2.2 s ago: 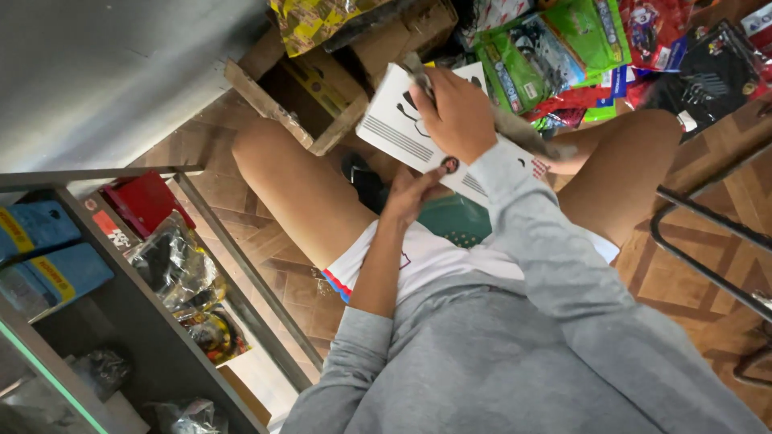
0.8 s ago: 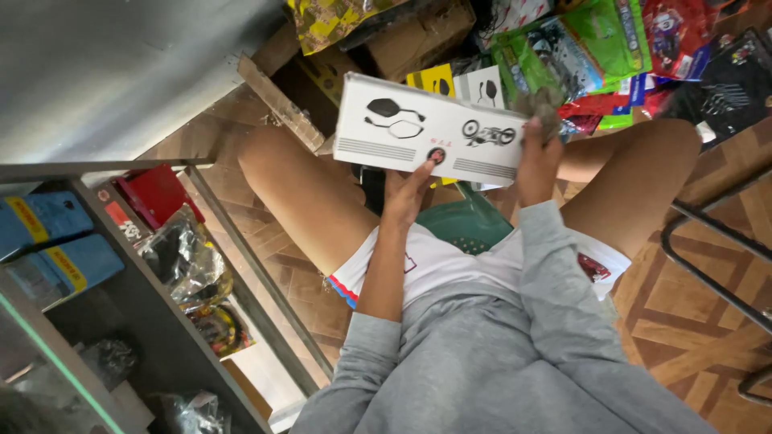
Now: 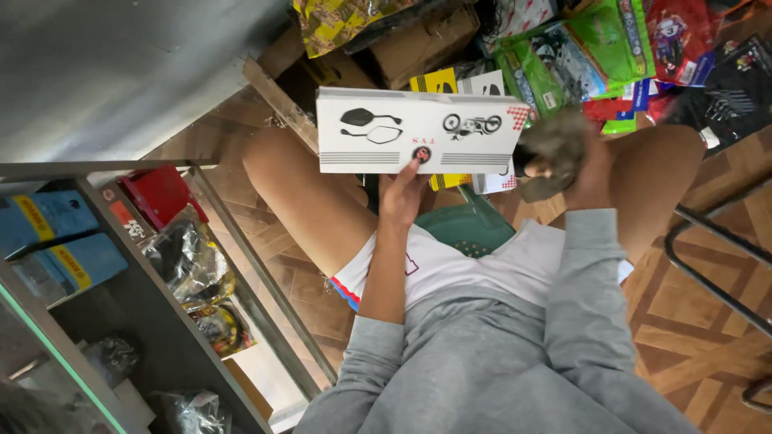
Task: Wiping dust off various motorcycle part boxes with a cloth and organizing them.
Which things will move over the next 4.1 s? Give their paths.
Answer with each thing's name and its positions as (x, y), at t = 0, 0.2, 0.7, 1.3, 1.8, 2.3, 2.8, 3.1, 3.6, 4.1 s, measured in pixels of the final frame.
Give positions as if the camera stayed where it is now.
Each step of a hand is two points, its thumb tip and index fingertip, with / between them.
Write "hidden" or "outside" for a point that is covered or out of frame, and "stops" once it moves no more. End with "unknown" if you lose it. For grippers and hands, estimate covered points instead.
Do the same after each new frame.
white motorcycle mirror box: (421, 131) (437, 133) (434, 140) (421, 142) (404, 119) (414, 143) (410, 156) (424, 161) (411, 151) (424, 164)
grey-brown dust cloth: (552, 152) (547, 109) (458, 99) (464, 111) (458, 142) (399, 112) (381, 117) (340, 76) (391, 137) (358, 64)
left hand: (417, 163)/(405, 140) (437, 172)/(425, 147) (448, 176)/(440, 158) (450, 173)/(435, 153) (416, 145)/(379, 128) (380, 147)/(412, 134) (361, 155)/(389, 140) (363, 152)/(395, 136) (364, 154)/(394, 138) (373, 154)/(407, 134)
right hand: (580, 125)/(563, 121) (557, 105)/(557, 103) (450, 125)/(456, 103) (445, 155)/(464, 99) (430, 166)/(463, 135) (395, 171)/(390, 116) (375, 166)/(370, 115) (350, 120)/(339, 74) (388, 182)/(385, 137) (366, 76)/(376, 63)

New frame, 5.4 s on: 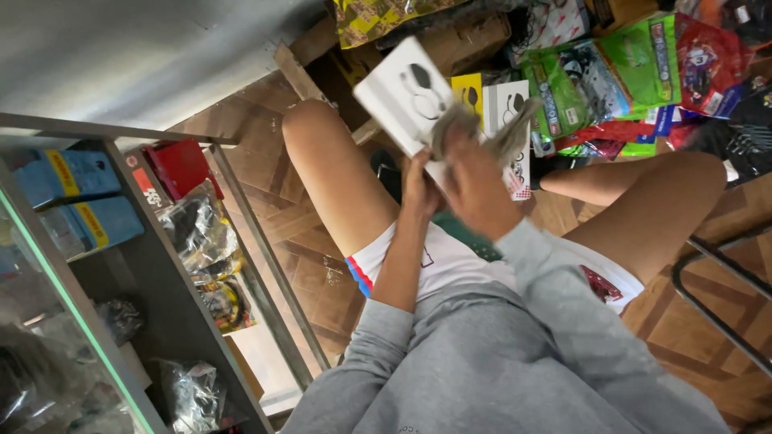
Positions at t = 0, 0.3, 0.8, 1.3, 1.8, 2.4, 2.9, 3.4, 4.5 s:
white motorcycle mirror box: (428, 127) (428, 132) (435, 133) (471, 146) (510, 119) (485, 125) (494, 121) (489, 146) (489, 146)
grey-brown dust cloth: (464, 130) (484, 145) (501, 156) (515, 166) (529, 175) (517, 140) (501, 143) (432, 206) (434, 215)
left hand: (427, 149)/(423, 142) (422, 150)/(422, 142) (401, 139)/(421, 140) (435, 142)/(446, 135) (440, 161)/(441, 152) (443, 163)/(444, 156) (450, 164)/(450, 158) (389, 121)/(390, 116) (378, 101)/(375, 107)
right hand: (448, 174)/(451, 139) (477, 176)/(482, 148) (475, 157)/(463, 160) (464, 173)/(456, 166) (507, 145)/(511, 153) (498, 142)/(512, 133) (477, 136)/(489, 129) (436, 217)/(442, 202) (430, 232)/(433, 214)

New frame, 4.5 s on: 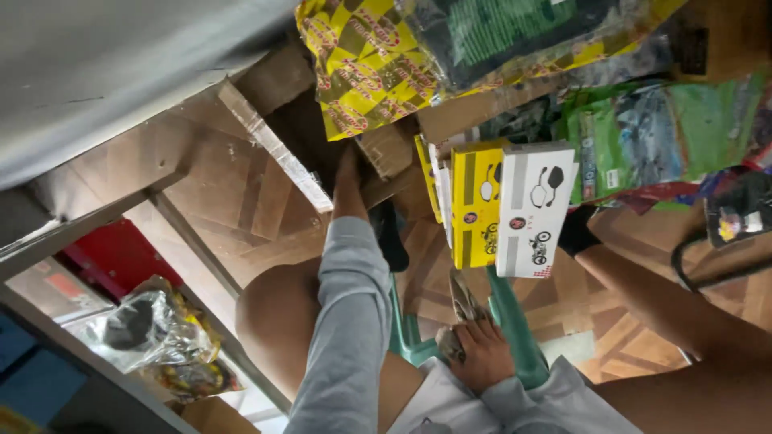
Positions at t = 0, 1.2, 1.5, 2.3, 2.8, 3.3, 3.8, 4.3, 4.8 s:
yellow motorcycle mirror box: hidden (385, 216) (401, 301) (531, 376) (563, 399) (533, 352) (527, 374) (535, 388) (496, 369)
grey-brown dust cloth: (456, 332) (449, 313) (488, 319) (561, 349) (643, 327) (521, 348) (500, 392) (582, 327) (511, 326)
left hand: (384, 131)/(378, 130) (385, 219)/(368, 212) (395, 319)/(373, 291) (449, 377)/(452, 315) (491, 387)/(475, 310) (473, 357)/(462, 297) (463, 367)/(465, 318) (460, 377)/(461, 313) (449, 361)/(445, 303)
right hand: (451, 354)/(456, 333) (446, 329)/(458, 300) (503, 310)/(510, 283) (550, 345)/(586, 350) (590, 344)/(626, 325) (516, 361)/(533, 340) (507, 399)/(513, 386) (627, 337)/(627, 320) (534, 331)/(545, 305)

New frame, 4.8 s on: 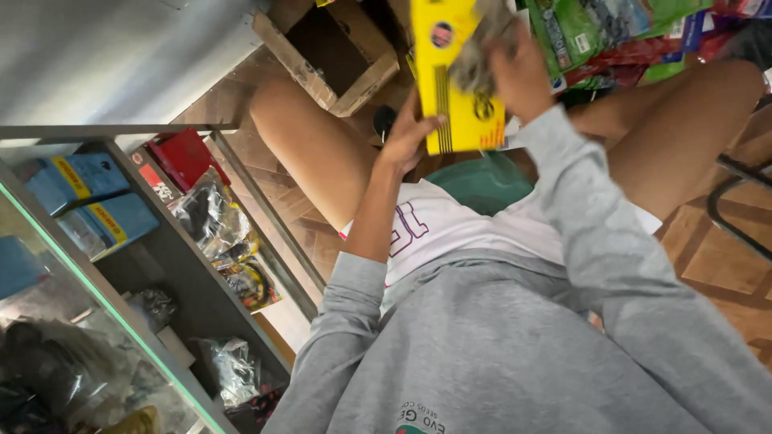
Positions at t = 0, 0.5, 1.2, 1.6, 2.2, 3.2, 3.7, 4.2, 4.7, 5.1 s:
yellow motorcycle mirror box: (457, 51) (439, 51) (414, 54) (388, 40) (385, 36) (425, 47) (377, 12) outside (438, 13) (427, 2)
grey-brown dust cloth: (479, 55) (468, 63) (444, 60) (412, 81) (426, 84) outside (420, 28) (436, 47) (469, 20) (454, 42)
left hand: (441, 124)/(431, 77) (431, 107)/(419, 69) (405, 60)/(378, 26) (394, 41)/(396, 24) (376, 40)/(399, 30) (419, 108)/(425, 99) (393, 57)/(399, 46) (377, 31)/(365, 14) (405, 70)/(403, 9) (410, 59)/(392, 7)
right hand: (495, 46)/(499, 20) (474, 55)/(466, 44) (450, 80)/(459, 30) (428, 110)/(421, 42) (445, 107)/(427, 55) (401, 10)/outside (433, 28)/outside (452, 38)/outside outside (452, 23)/outside

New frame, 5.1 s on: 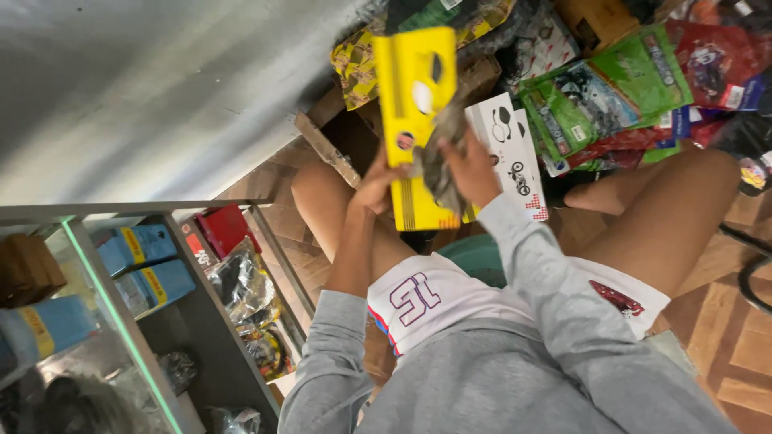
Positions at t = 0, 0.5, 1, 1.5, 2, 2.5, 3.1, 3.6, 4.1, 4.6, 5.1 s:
yellow motorcycle mirror box: (422, 129) (427, 144) (348, 118) (368, 123) (370, 125) (375, 125) (369, 120) (367, 117) (391, 117) (413, 135) (428, 143)
grey-brown dust cloth: (442, 157) (447, 148) (431, 178) (425, 171) (412, 165) (451, 163) (448, 178) (465, 157) (447, 168) (466, 173) (485, 181)
left hand: (411, 169)/(396, 134) (413, 184)/(401, 146) (355, 147)/(342, 132) (363, 142)/(367, 138) (359, 140)/(376, 141) (355, 145)/(370, 143) (355, 143)/(371, 138) (366, 150)/(365, 135) (409, 155)/(378, 126) (407, 145)/(387, 137) (414, 156)/(400, 143)
right hand: (438, 144)/(449, 117) (439, 141)/(455, 111) (435, 181)/(436, 152) (405, 191)/(424, 136) (382, 200)/(416, 121) (448, 140)/(452, 138) (439, 165)/(444, 158) (470, 137)/(464, 133) (431, 185)/(448, 152) (441, 183)/(453, 174) (464, 178)/(472, 176)

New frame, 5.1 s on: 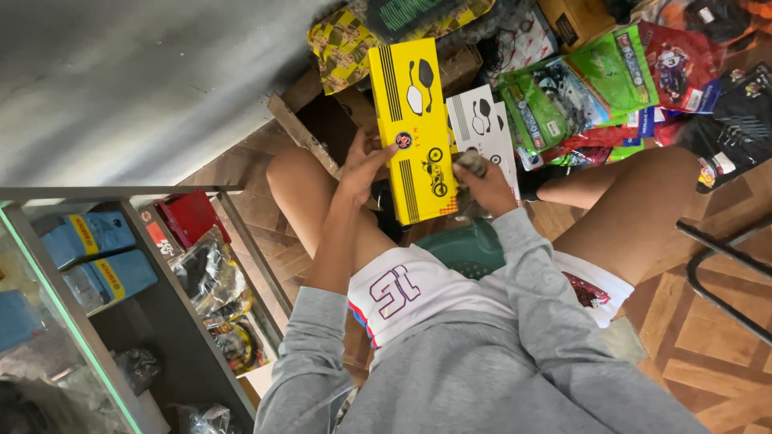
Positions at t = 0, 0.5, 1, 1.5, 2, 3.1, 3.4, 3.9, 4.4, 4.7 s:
white motorcycle mirror box: (481, 142) (481, 142) (481, 142) (480, 141) (485, 150) (481, 159) (482, 159) (480, 161) (481, 166) (480, 169)
yellow motorcycle mirror box: (414, 130) (396, 139) (413, 152) (431, 170) (440, 178) (439, 184) stops
grey-brown dust cloth: (469, 171) (548, 171) (545, 171) (520, 194) (505, 208) (501, 214) (503, 215) (505, 215) (508, 216) (527, 199)
left hand: (399, 144)/(384, 129) (388, 143)/(369, 134) (414, 149)/(392, 145) (419, 172)/(405, 164) (426, 182)/(417, 175) (442, 193)/(424, 182) (441, 195)/(426, 191) (447, 196)/(429, 204) (442, 199)/(429, 200) (433, 195)/(421, 190)
right hand: (449, 168)/(457, 166) (573, 137)/(579, 133) (566, 145)/(576, 144) (513, 180)/(526, 173) (499, 203)/(512, 194) (487, 207)/(502, 199) (488, 202)/(507, 202) (486, 202)/(506, 200) (499, 191)/(514, 200) (530, 172)/(540, 181)

